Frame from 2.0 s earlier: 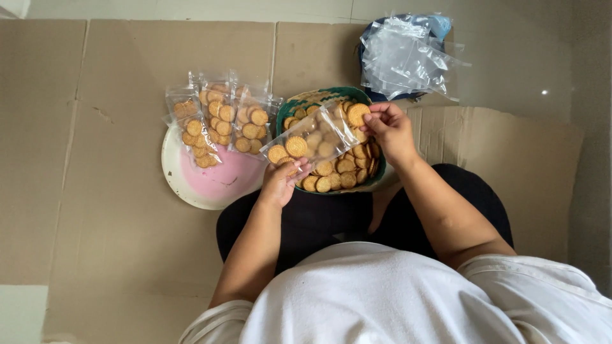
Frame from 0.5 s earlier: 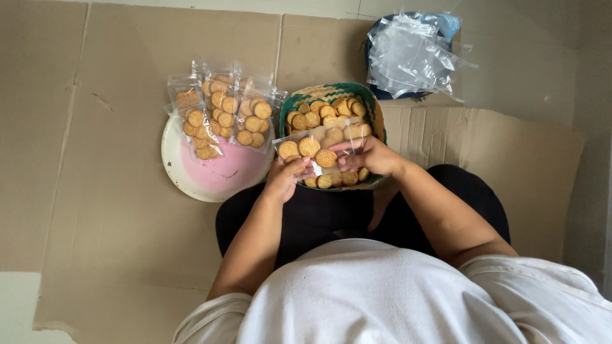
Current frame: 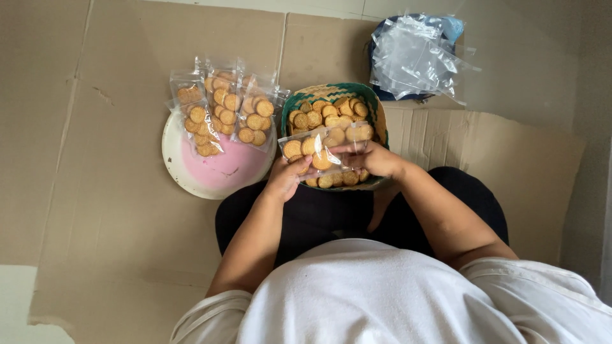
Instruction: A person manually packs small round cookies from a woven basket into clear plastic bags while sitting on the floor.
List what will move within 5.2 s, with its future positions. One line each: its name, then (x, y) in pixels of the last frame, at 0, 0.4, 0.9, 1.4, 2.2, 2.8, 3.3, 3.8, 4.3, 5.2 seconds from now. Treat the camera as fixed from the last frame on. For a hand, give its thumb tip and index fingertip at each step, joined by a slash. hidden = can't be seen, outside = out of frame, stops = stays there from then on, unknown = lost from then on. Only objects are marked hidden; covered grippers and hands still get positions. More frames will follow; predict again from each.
clear plastic bag of cookies: (323, 150) (324, 152) (321, 151) (326, 155) (314, 145) (313, 141) (316, 140) (316, 142) (317, 143) (344, 169)
small round cookie: (322, 161) (319, 162) (322, 159) (323, 164) (309, 158) (309, 155) (310, 156) (310, 157) (311, 158) (344, 178)
small round cookie: hidden hidden hidden hidden hidden hidden (379, 117) (369, 118) (355, 132) (358, 164)
left hand: (312, 158)/(307, 154) (312, 157)/(307, 152) (311, 158)/(304, 150) (311, 156)/(307, 152) (304, 155)/(297, 146) (302, 154)/(296, 147) (302, 154)/(297, 147) (302, 156)/(297, 149) (303, 157)/(297, 149) (327, 171)/(311, 145)
right hand: (347, 164)/(335, 152) (348, 169)/(332, 154) (352, 159)/(355, 162) (349, 171)/(337, 162) (369, 124)/(360, 125) (333, 169)/(332, 168) (381, 118)/(381, 113) (375, 119)/(381, 107) (360, 128)/(364, 123) (365, 169)/(368, 169)

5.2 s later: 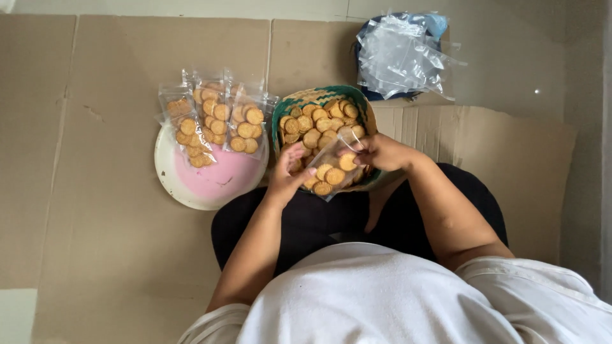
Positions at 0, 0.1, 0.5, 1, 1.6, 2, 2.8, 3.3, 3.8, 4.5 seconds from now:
clear plastic bag of cookies: (334, 167) (333, 173) (328, 178) stops
small round cookie: (335, 176) (334, 182) (330, 188) stops
small round cookie: (348, 161) (345, 167) (337, 169) (326, 167) (332, 171) (333, 170) (329, 172) (335, 168) (334, 171) (329, 172)
left hand: (318, 170)/(301, 145) (330, 192)/(322, 167) (330, 196)/(326, 185) (331, 189)/(324, 184) (331, 191)/(327, 182) (333, 191)/(329, 182) (332, 192)/(327, 184) (331, 185)/(328, 178) (335, 190)/(329, 170) (333, 185)/(328, 177)
right hand: (355, 165)/(358, 166) (351, 170)/(358, 171) (345, 182)/(341, 161) (341, 176)/(337, 162) (343, 176)/(340, 165) (342, 178)/(340, 167) (341, 173)/(339, 168) (336, 170)/(336, 160) (339, 175)/(338, 163) (346, 169)/(342, 161)

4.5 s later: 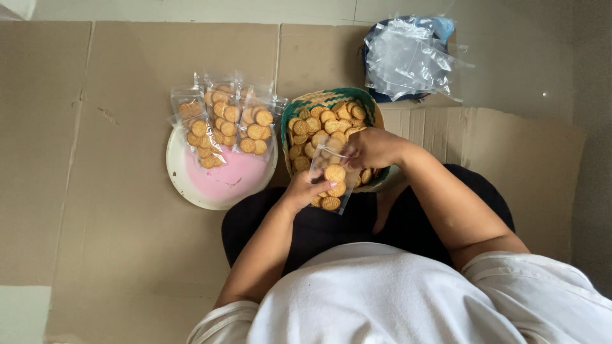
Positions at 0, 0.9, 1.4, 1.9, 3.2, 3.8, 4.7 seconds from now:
clear plastic bag of cookies: (333, 177) (324, 169) (325, 170) (329, 172) (329, 174) (331, 174) (354, 189)
small round cookie: (337, 188) (331, 177) (331, 180) (333, 182) (334, 184) (337, 183) (362, 190)
small round cookie: (335, 174) (321, 164) (322, 165) (325, 167) (326, 170) (328, 169) (347, 182)
left hand: (338, 186)/(333, 179) (331, 175)/(328, 170) (333, 178)/(329, 173) (334, 179)/(330, 176) (336, 182)/(332, 178) (337, 180)/(333, 177) (344, 167)/(341, 164)
right hand: (351, 171)/(348, 163) (346, 154)/(345, 146) (346, 147)/(348, 150) (349, 149)/(352, 152) (345, 151)/(349, 153) (347, 148)/(348, 150) (347, 160)/(346, 156)

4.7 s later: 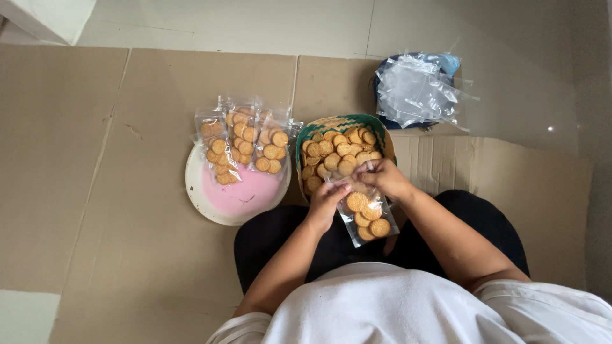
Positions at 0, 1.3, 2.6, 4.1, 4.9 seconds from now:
clear plastic bag of cookies: (363, 208) (361, 204) (360, 200) (355, 179) (346, 155)
small round cookie: (372, 210) (368, 209) (369, 207) (357, 184) (342, 166)
small round cookie: (357, 202) (353, 206) (355, 206) (352, 169) (345, 151)
left hand: (354, 187)/(351, 184) (342, 188)/(344, 187) (344, 192)/(345, 192) (345, 196)/(344, 186) (323, 175)/(311, 158)
right hand: (357, 180)/(357, 177) (348, 186)/(349, 184) (352, 188)/(354, 186) (380, 148)/(382, 153) (385, 146)/(386, 153)

